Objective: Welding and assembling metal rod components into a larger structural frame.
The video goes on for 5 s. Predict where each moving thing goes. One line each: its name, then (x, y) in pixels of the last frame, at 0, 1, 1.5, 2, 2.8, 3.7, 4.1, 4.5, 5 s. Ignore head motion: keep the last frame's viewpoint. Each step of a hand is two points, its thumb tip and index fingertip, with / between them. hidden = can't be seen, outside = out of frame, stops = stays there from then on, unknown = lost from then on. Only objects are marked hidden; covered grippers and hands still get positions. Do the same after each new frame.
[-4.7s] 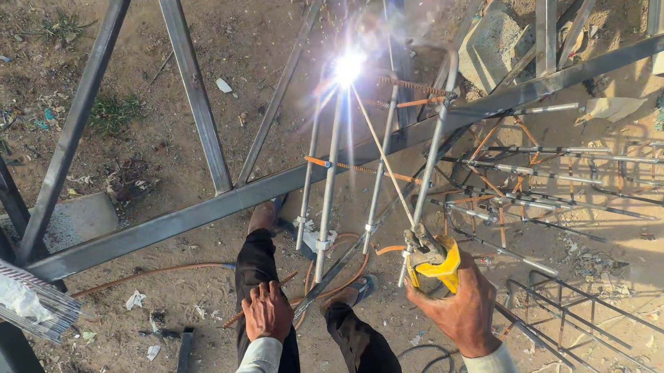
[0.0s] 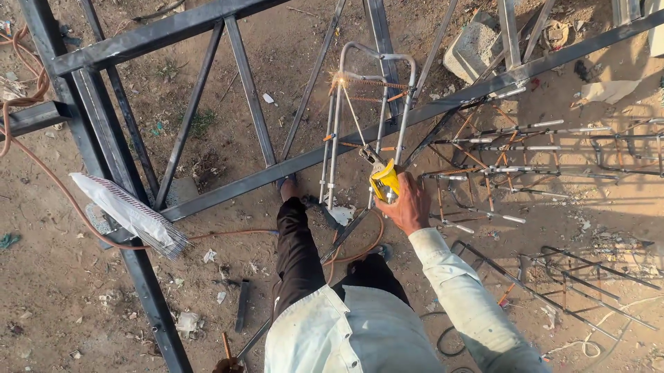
yellow welding electrode holder with rod: (384, 180) (393, 185) (444, 228) (503, 276) (479, 289) (480, 271) stops
short rusty rebar piece: hidden (230, 340) (234, 299) (240, 252) (366, 163) (355, 139) stops
right hand: (376, 197)/(395, 176) (376, 211)/(397, 189) unknown

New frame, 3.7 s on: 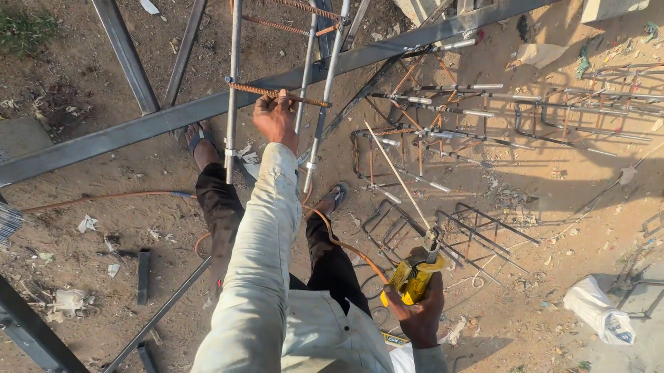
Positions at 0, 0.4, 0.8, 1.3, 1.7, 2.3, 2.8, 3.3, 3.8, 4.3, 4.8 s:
yellow welding electrode holder with rod: (415, 277) (414, 276) (411, 275) (413, 271) (412, 265) (408, 264) (410, 261) (388, 279) (342, 264) (318, 256) (311, 245)
left hand: (284, 91)/(280, 94) (286, 87)/(284, 89) (288, 89)/(286, 90) (285, 91)/(283, 88) (287, 90)/(284, 87) (288, 90)/(285, 88) (288, 108)/(282, 104) (286, 102)/(292, 99) (275, 84)/(279, 87) stops
right hand: (387, 288)/(413, 268) (386, 288)/(410, 274) (383, 288)/(408, 272) (385, 283)/(409, 268) (385, 278)/(410, 260) (380, 278)/(405, 256) (382, 274)/(407, 260) (360, 284)/(390, 273) (317, 269)/(351, 254) (294, 265)/(319, 248) (287, 256)/(310, 238)

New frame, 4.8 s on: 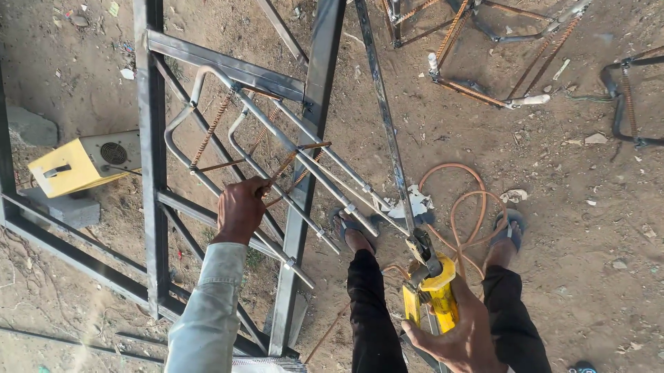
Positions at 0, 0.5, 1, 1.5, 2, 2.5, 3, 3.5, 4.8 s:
yellow welding electrode holder with rod: (434, 287) (438, 285) (437, 282) (447, 286) (443, 281) stops
right hand: (407, 326)/(425, 279) (411, 328)/(429, 279) (411, 316)/(428, 272) (417, 317)/(436, 272) stops

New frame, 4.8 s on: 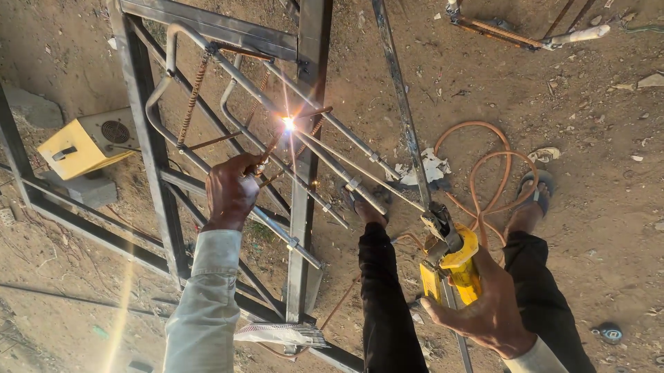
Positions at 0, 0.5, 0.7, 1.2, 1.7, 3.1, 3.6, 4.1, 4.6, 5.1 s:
yellow welding electrode holder with rod: (454, 262) (455, 260) (483, 278) (519, 276) (431, 293) (387, 274) (388, 271) (368, 297) (363, 330) (382, 318)
left hand: (252, 165)/(258, 161) (256, 164)/(262, 157) (256, 167)/(262, 158) (265, 193)/(245, 178) (435, 330)/(378, 306) (456, 316)/(411, 307) (456, 318)/(411, 310) (458, 322)/(411, 311) (457, 314)/(411, 310) (455, 313)/(409, 307)
right hand: (428, 303)/(446, 252) (427, 301)/(446, 251) (441, 305)/(471, 258) (479, 306)/(509, 255) (418, 329)/(423, 266) (394, 293)/(377, 260) (393, 292)/(378, 259) (377, 318)/(364, 285) (349, 358)/(360, 304) (388, 340)/(383, 307)

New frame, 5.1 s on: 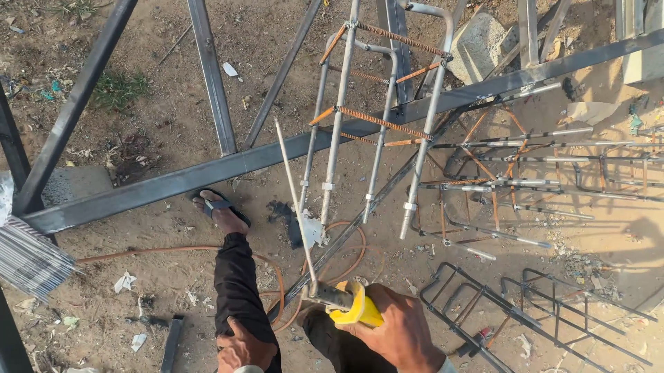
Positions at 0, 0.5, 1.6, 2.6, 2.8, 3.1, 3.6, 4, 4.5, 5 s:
yellow welding electrode holder with rod: (351, 305) (373, 282) (383, 281) (385, 278) (385, 276) (386, 275) (386, 273) (385, 278) (389, 270) (388, 271)
right hand: (340, 326)/(359, 296) (368, 297)/(383, 274) (374, 296)/(389, 272) (380, 291)/(391, 266) (379, 289)/(391, 262) (380, 288)/(392, 263) (381, 288)/(392, 261) (381, 287)/(395, 274) (385, 282)/(395, 260) (380, 282)/(389, 256)

